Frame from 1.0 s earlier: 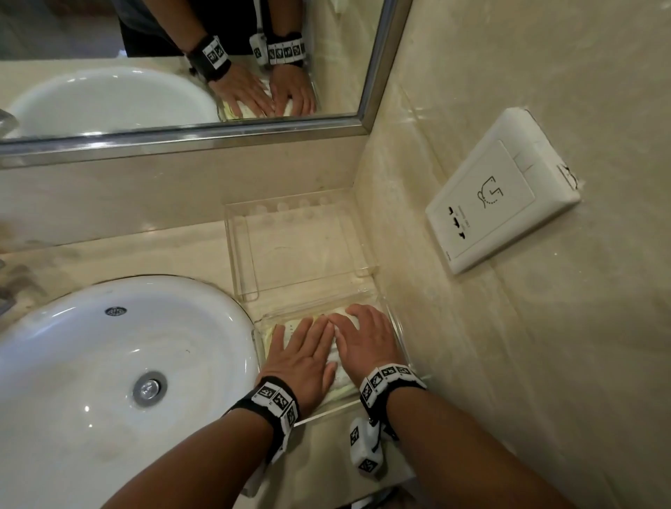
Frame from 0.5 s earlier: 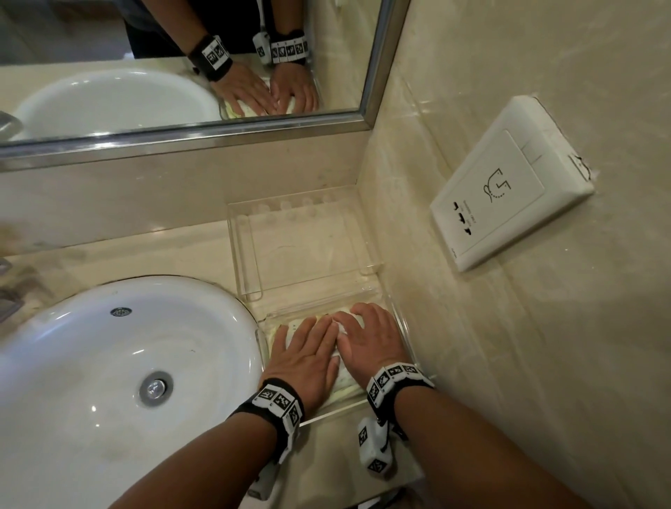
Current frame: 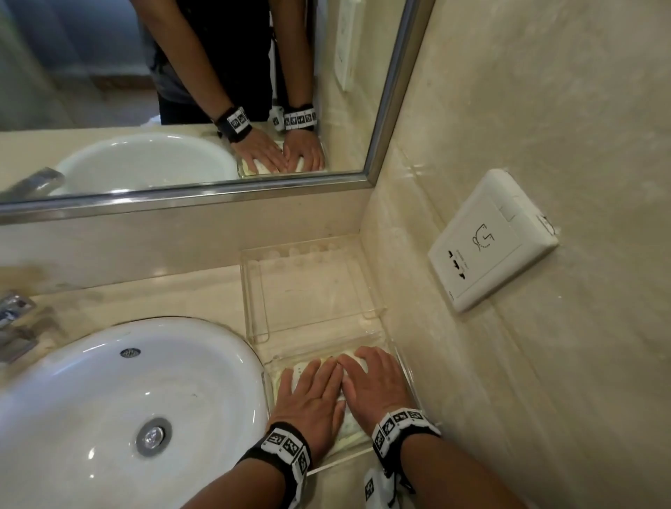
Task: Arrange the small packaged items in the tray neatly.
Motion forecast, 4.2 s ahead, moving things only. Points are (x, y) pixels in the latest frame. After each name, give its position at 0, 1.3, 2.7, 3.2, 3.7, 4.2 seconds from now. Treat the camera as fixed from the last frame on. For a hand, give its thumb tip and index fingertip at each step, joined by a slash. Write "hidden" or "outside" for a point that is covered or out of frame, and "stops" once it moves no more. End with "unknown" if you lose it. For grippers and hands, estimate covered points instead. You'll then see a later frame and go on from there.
clear acrylic drawer tray of toiletry packets: (341, 399) (335, 405) (325, 379) (322, 369) (323, 361) (324, 355)
left hand: (343, 400)/(338, 362) (309, 471)/(285, 379) (301, 454)/(300, 368) (296, 441)/(302, 364) (305, 427)/(328, 365) (309, 424)/(328, 359)
right hand: (345, 380)/(342, 359) (375, 449)/(374, 438) (363, 427)/(366, 425) (358, 407)/(358, 405) (356, 408)/(359, 405) (356, 396)/(358, 393)

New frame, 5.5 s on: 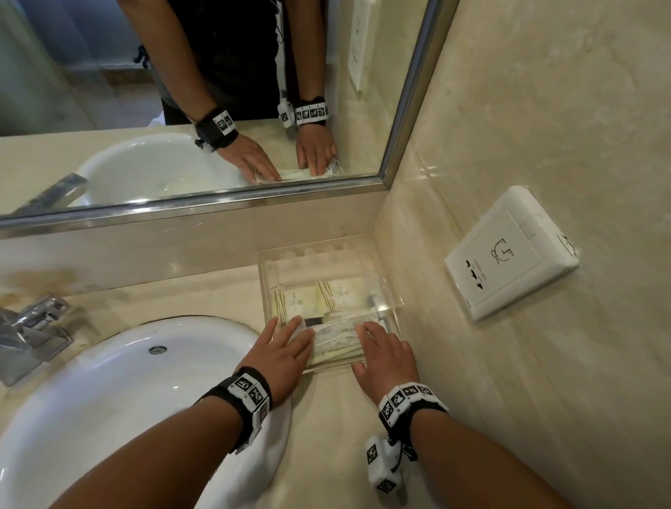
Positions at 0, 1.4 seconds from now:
clear acrylic drawer tray of toiletry packets: (330, 320) (321, 284)
left hand: (288, 371)/(306, 341) (274, 348)/(294, 319)
right hand: (354, 359)/(359, 322) (363, 319)/(362, 325)

